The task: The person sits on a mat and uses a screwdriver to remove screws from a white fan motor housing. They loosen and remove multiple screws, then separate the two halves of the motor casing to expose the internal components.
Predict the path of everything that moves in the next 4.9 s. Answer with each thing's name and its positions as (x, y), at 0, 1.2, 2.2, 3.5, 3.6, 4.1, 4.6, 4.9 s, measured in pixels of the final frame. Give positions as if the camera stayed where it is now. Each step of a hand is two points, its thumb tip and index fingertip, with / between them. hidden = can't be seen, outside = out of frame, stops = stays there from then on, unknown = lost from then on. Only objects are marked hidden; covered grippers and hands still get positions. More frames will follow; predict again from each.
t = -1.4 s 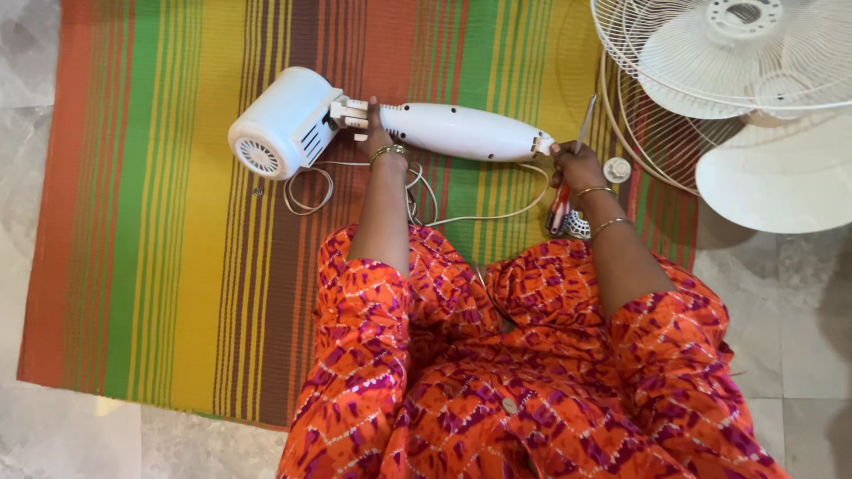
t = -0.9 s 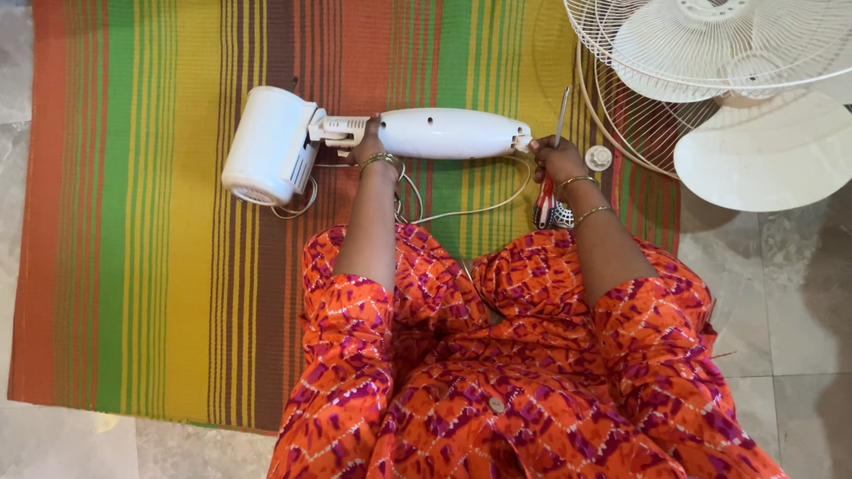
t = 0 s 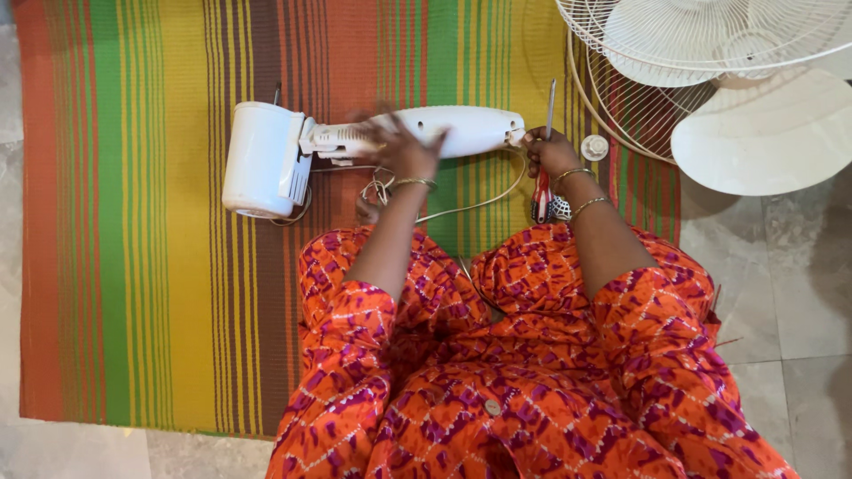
screwdriver with flag-pattern handle: (546, 157) (528, 140) (482, 118) (541, 134) (538, 135) (526, 137) stops
left hand: (452, 129)/(378, 99) (471, 150)/(472, 99) (471, 154)/(467, 111) stops
right hand: (527, 138)/(525, 139) (525, 122)/(530, 124) (481, 166)/(500, 98) (557, 152)/(562, 134) (552, 152)/(556, 136) (528, 152)/(540, 146) (526, 139)/(536, 133) (530, 142)/(555, 106)

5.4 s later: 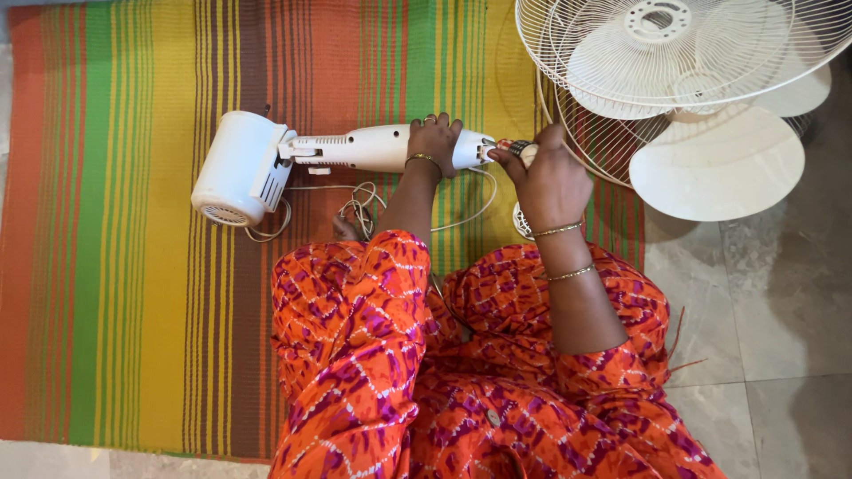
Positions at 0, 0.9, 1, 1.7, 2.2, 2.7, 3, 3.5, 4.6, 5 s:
right hand: (496, 158)/(545, 146) (507, 171)/(496, 164) (500, 172)/(511, 135) (508, 189)/(546, 147) (498, 201)/(520, 147) (500, 196)/(511, 148) (512, 186)/(507, 159) (509, 177)/(512, 163) (501, 196)/(516, 151) (517, 184)/(520, 154)

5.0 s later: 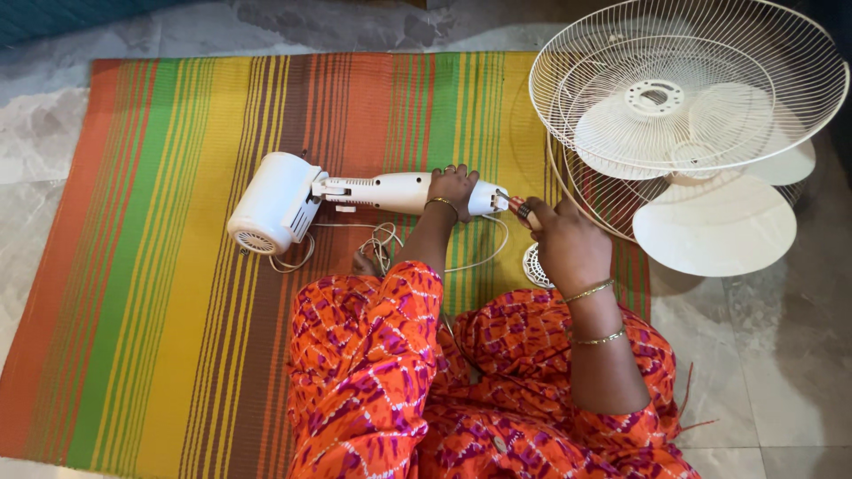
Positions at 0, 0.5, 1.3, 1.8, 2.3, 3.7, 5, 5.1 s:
screwdriver with flag-pattern handle: (513, 202) (512, 202) (514, 205) (514, 203) (512, 205) (508, 202) (546, 172) (549, 158)
small metal screw: hidden hidden hidden hidden hidden hidden (496, 158) (495, 136)
right hand: (529, 230)/(532, 204) (535, 230)/(515, 220) (526, 233)/(555, 221) (524, 232)/(547, 216) (511, 222)/(554, 173) (520, 237)/(515, 212) (589, 205)/(594, 175) (588, 188)/(604, 163)

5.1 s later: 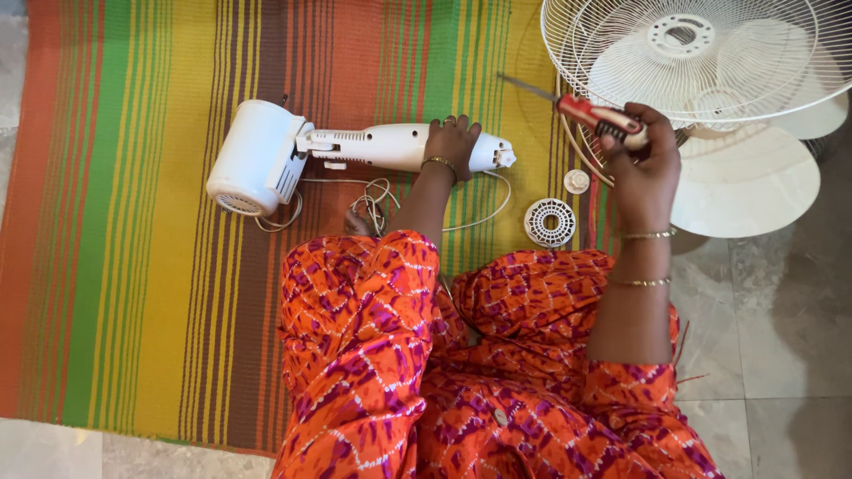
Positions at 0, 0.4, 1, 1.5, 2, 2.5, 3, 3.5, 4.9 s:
screwdriver with flag-pattern handle: (562, 102) (538, 95) (545, 105) (593, 131) (598, 130) (598, 129) (597, 124) (599, 128) (595, 135)
small metal screw: (501, 76) (463, 37) (472, 51) (544, 127) (554, 124) (555, 124) (546, 117) (496, 105) (487, 116)
left hand: (463, 175)/(471, 134) (461, 172)/(471, 129) (469, 187)/(480, 139) (484, 189)/(487, 142) (498, 167)/(496, 133) (497, 168)/(496, 136) (493, 161)/(492, 133) (484, 128)/(472, 95) (481, 123)/(483, 113)
right hand: (604, 138)/(624, 109) (608, 121)/(585, 127) (611, 127)/(585, 136) (647, 129)/(658, 130) (644, 128)/(660, 128) (641, 123)/(658, 128) (657, 124)/(667, 129) (702, 127)/(683, 139) (692, 130)/(669, 145)

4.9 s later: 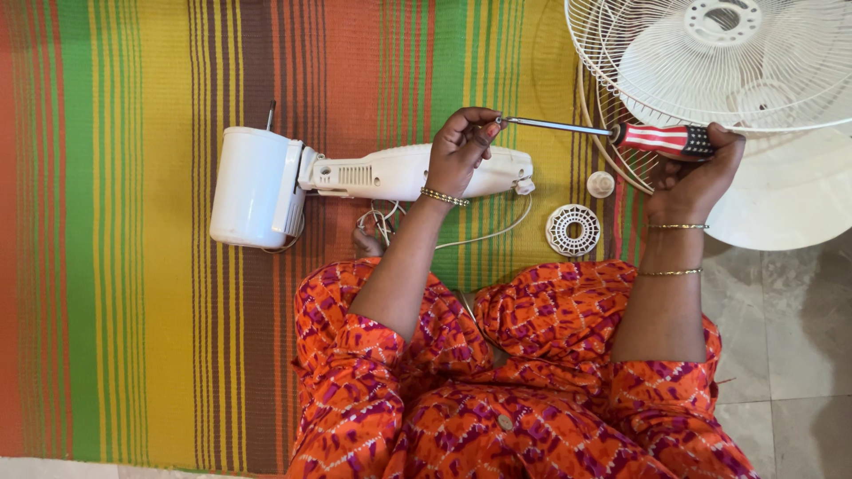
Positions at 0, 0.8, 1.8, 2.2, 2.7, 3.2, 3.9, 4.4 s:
screwdriver with flag-pattern handle: (616, 134) (615, 134) (612, 134) (613, 133) (611, 133) (588, 124) (560, 120) (561, 117)
small metal screw: (501, 120) (502, 120) (499, 121) (498, 121) (498, 120) (478, 114) (452, 102) (453, 97)
left hand: (495, 128)/(496, 116) (498, 129)/(501, 113) (490, 126)/(494, 116) (489, 125)/(493, 114) (489, 124)/(492, 114) (470, 113)/(472, 111) (444, 102)/(449, 96) (458, 107)/(454, 90)
right hand: (725, 127)/(699, 144) (724, 126)/(697, 143) (720, 128)/(694, 142) (719, 128)/(697, 143) (718, 126)/(696, 143) (697, 114)/(678, 125) (629, 155)/(644, 129) (624, 142)/(643, 109)

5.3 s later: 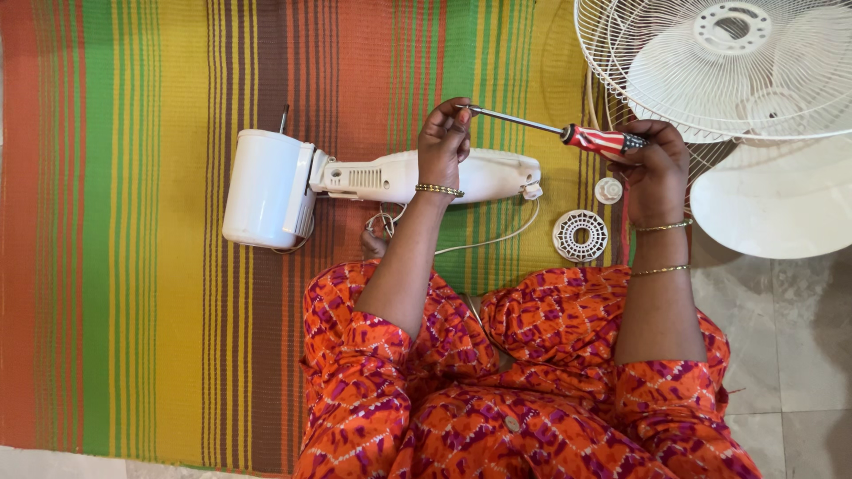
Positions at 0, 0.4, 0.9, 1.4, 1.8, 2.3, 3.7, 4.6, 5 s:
screwdriver with flag-pattern handle: (566, 133) (573, 132) (565, 154) (525, 199) (523, 210) (536, 229) stops
left hand: (468, 114)/(468, 104) (465, 113)/(473, 106) (459, 114)/(469, 109) (324, 200)/(320, 186) (246, 268)/(239, 269) (247, 238)/(244, 233) (252, 238)/(247, 227) (261, 238)/(253, 220) (258, 235)/(246, 223)
right hand: (634, 153)/(634, 127) (641, 154)/(643, 128) (644, 154)/(648, 136) (582, 169)/(582, 163) (568, 190)/(566, 192) (570, 232)/(568, 217) (568, 223)/(567, 215) stops

